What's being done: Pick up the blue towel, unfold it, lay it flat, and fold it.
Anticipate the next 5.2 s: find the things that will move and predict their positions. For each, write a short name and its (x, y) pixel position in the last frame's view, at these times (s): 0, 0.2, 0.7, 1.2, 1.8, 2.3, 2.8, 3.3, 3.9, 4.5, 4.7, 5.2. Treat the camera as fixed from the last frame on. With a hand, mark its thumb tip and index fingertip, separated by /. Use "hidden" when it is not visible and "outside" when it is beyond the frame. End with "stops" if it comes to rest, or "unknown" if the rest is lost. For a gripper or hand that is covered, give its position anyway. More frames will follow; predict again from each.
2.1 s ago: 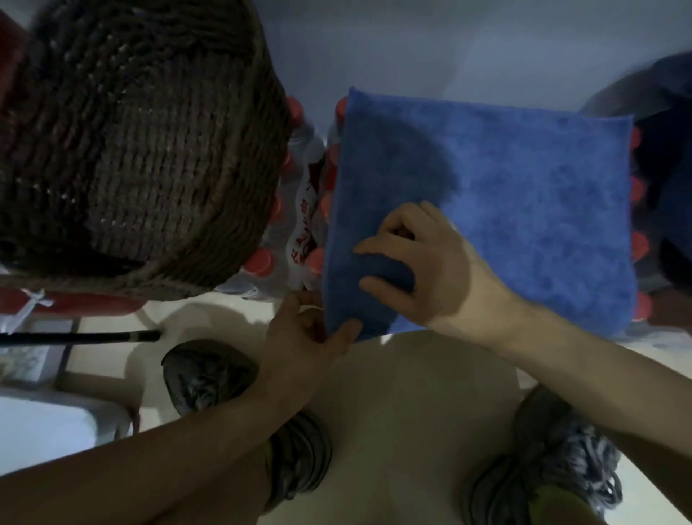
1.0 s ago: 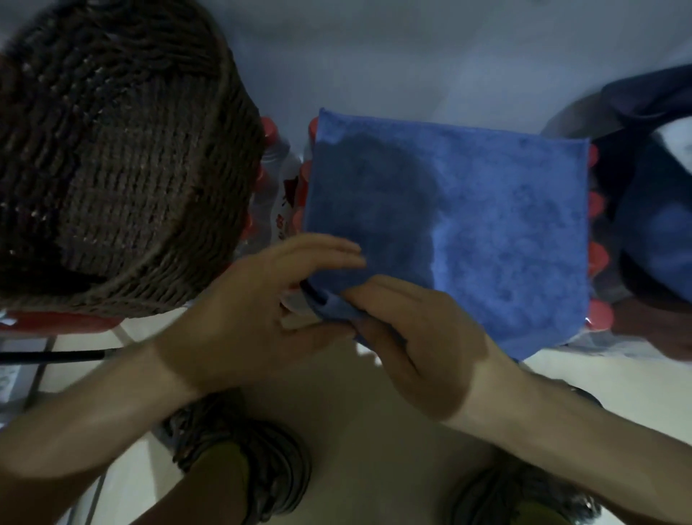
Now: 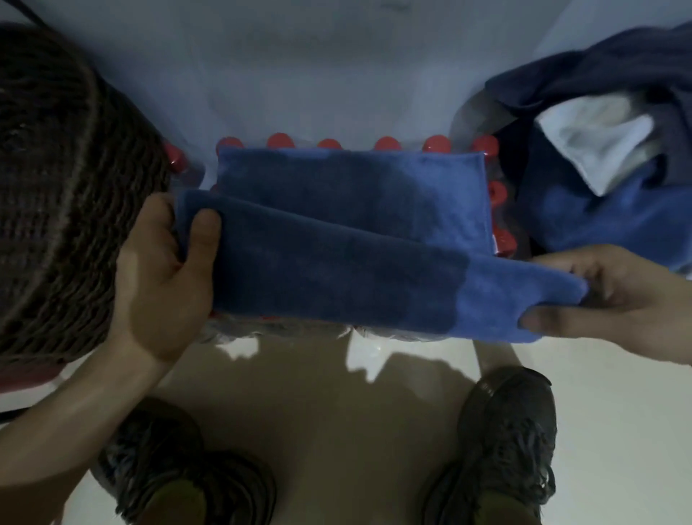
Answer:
blue towel: (362, 260) (360, 259) (346, 239) (343, 235) (347, 234) (345, 235) (347, 234) (345, 236) (374, 234) (283, 242) (285, 235) (293, 238)
left hand: (207, 209)/(206, 229) (202, 200)/(200, 215) (208, 181)/(199, 186) (214, 165)/(196, 174) (224, 174)/(180, 146) (290, 225)/(270, 179) (293, 227)/(270, 181) (292, 228)/(269, 182) (319, 249)/(292, 195) (235, 237)/(221, 206) (220, 233)/(231, 246) (258, 261)/(223, 245)
right hand: (517, 314)/(514, 315) (531, 263)/(496, 248) (494, 186)/(487, 207) (478, 182)/(490, 193) (478, 184)/(495, 189) (448, 219)/(511, 243) (458, 203)/(485, 235) (438, 192)/(471, 204) (510, 176)/(530, 206) (266, 190)/(271, 195) (238, 215)/(246, 226) (291, 170)/(284, 120)

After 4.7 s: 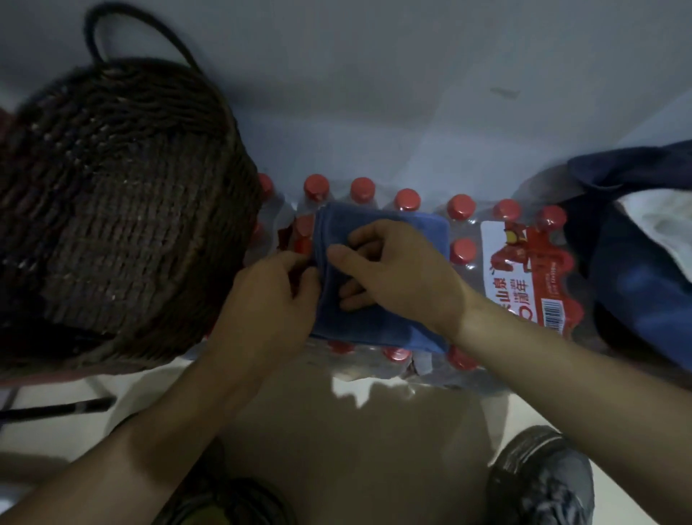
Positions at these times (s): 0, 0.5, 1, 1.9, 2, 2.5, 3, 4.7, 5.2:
blue towel: (373, 276) (377, 278) (401, 309) (478, 289) (472, 293) (482, 301) (487, 315) (524, 338) (446, 329)
left hand: (313, 266)/(318, 279) (342, 296)/(310, 276) (352, 314)/(343, 310) (490, 355)/(490, 331) (478, 377)/(479, 334) (465, 355)/(457, 324) (470, 284)/(445, 284) (557, 367)/(543, 308) unknown
right hand: (333, 252)/(339, 263) (389, 218)/(388, 173) (438, 294)/(450, 278) (496, 354)/(496, 326) (493, 382)/(491, 327) (529, 361)/(531, 328) (560, 329)/(560, 302) (587, 408)/(584, 252) (445, 351)/(428, 270)

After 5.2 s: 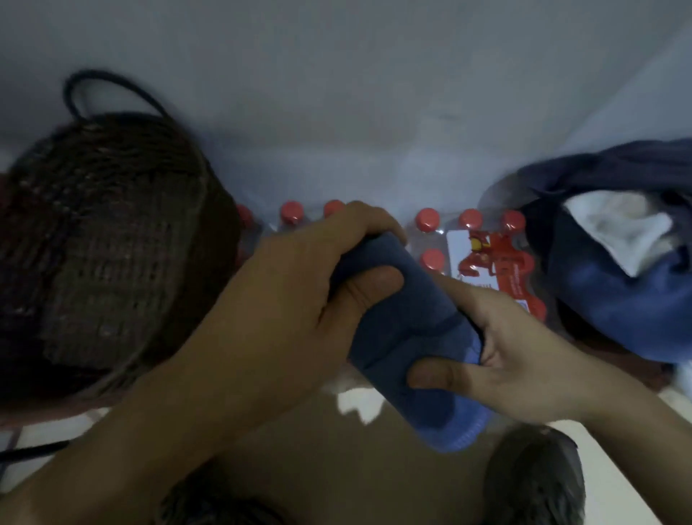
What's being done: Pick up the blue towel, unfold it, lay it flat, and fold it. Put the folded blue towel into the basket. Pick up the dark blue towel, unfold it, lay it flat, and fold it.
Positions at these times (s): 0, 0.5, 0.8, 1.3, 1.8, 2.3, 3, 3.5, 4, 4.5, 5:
blue towel: (413, 338) (9, 236) (79, 312) (101, 338) (125, 313) stops
dark blue towel: (627, 169) (627, 169) (627, 169) (627, 169) (627, 169) (627, 169) outside (578, 162) (405, 281) (386, 285) (417, 283)
right hand: (400, 360)/(382, 288) (32, 240)/(28, 193) (93, 307)/(94, 279) (128, 354)/(128, 312) (166, 203)/(163, 176) outside outside (536, 227)/(565, 158) (437, 279)/(449, 269) (423, 272)/(425, 252) (498, 248)/(520, 224)

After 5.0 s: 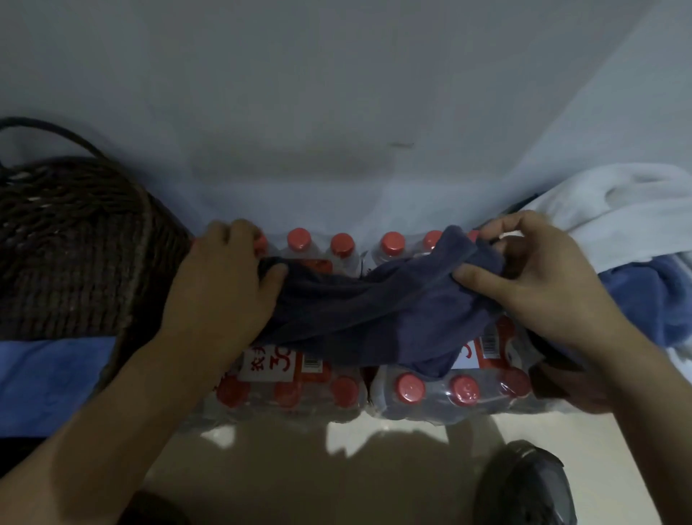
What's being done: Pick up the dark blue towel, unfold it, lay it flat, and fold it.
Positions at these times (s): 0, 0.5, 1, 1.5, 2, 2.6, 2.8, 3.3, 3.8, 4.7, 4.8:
dark blue towel: (373, 314) (386, 280) (372, 316) (382, 320) (381, 316) (380, 325) (378, 311) (412, 315) (425, 305) (364, 387) (384, 401)
left hand: (286, 262)/(260, 236) (348, 170)/(344, 192) (326, 289)/(305, 262) (371, 254)/(373, 254) (334, 270)/(318, 238) (377, 263)/(371, 280) (377, 262)/(388, 265) (377, 221)/(389, 226) (363, 223)/(359, 227) (386, 358)/(374, 345) (389, 359)/(384, 356)
right hand: (457, 270)/(477, 245) (462, 255)/(455, 252) (448, 334)/(451, 283) (438, 322)/(435, 274) (442, 314)/(447, 282) (431, 295)/(433, 278) (397, 335)/(391, 243) (466, 302)/(509, 296) (525, 255)/(499, 255) (393, 346)/(380, 310) (406, 368)/(394, 339)

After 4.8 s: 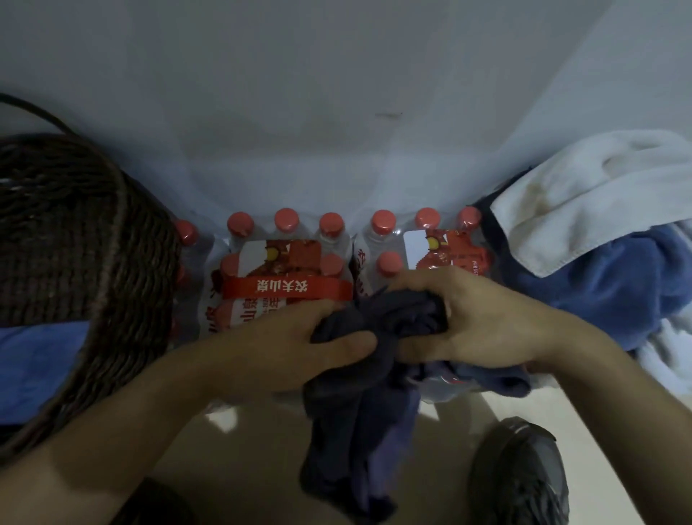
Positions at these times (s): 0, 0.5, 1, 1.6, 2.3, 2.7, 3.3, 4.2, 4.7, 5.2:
dark blue towel: (373, 379) (369, 360) (372, 339) (358, 326) (349, 318) (348, 316) (346, 314) (344, 314) (340, 317) (340, 338)
left hand: (376, 336)/(373, 334) (334, 291)/(343, 275) (287, 239)/(289, 256) (294, 223)/(285, 234) (282, 248)/(270, 209) (245, 231)/(235, 201) (306, 300)/(280, 245) (259, 423)/(243, 427) (243, 416)/(226, 436) (222, 419)/(209, 452)
right hand: (396, 346)/(384, 317) (405, 344)/(412, 324) (484, 350)/(472, 322) (458, 262)/(433, 229) (430, 281)/(440, 213) (440, 274)/(440, 207) (370, 330)/(396, 241) (436, 401)/(445, 410) (423, 392)/(436, 420) (480, 395)/(481, 406)

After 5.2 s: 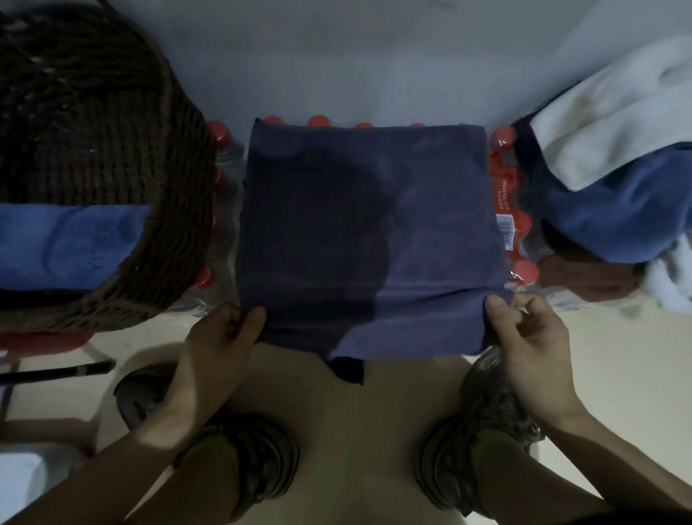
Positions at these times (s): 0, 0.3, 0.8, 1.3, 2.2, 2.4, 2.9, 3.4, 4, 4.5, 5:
dark blue towel: (370, 244) (374, 249) (379, 219) (382, 215) (378, 224) (380, 224) (380, 219) (388, 206) (387, 214) (386, 224) (386, 234)
left hand: (261, 308)/(249, 335) (253, 288)/(245, 314) (301, 260)/(255, 196) (313, 320)/(293, 307) (327, 296)/(319, 299) (346, 297)/(335, 288) (362, 307)/(337, 310) (380, 305)/(378, 249) (349, 261)/(341, 267) unknown
right hand: (496, 298)/(494, 310) (518, 280)/(528, 287) (499, 223)/(510, 204) (322, 304)/(324, 274) (341, 358)/(362, 320) (365, 329)/(368, 311) (387, 280)/(398, 269) (384, 285)/(381, 277) (363, 359)/(374, 325) unknown

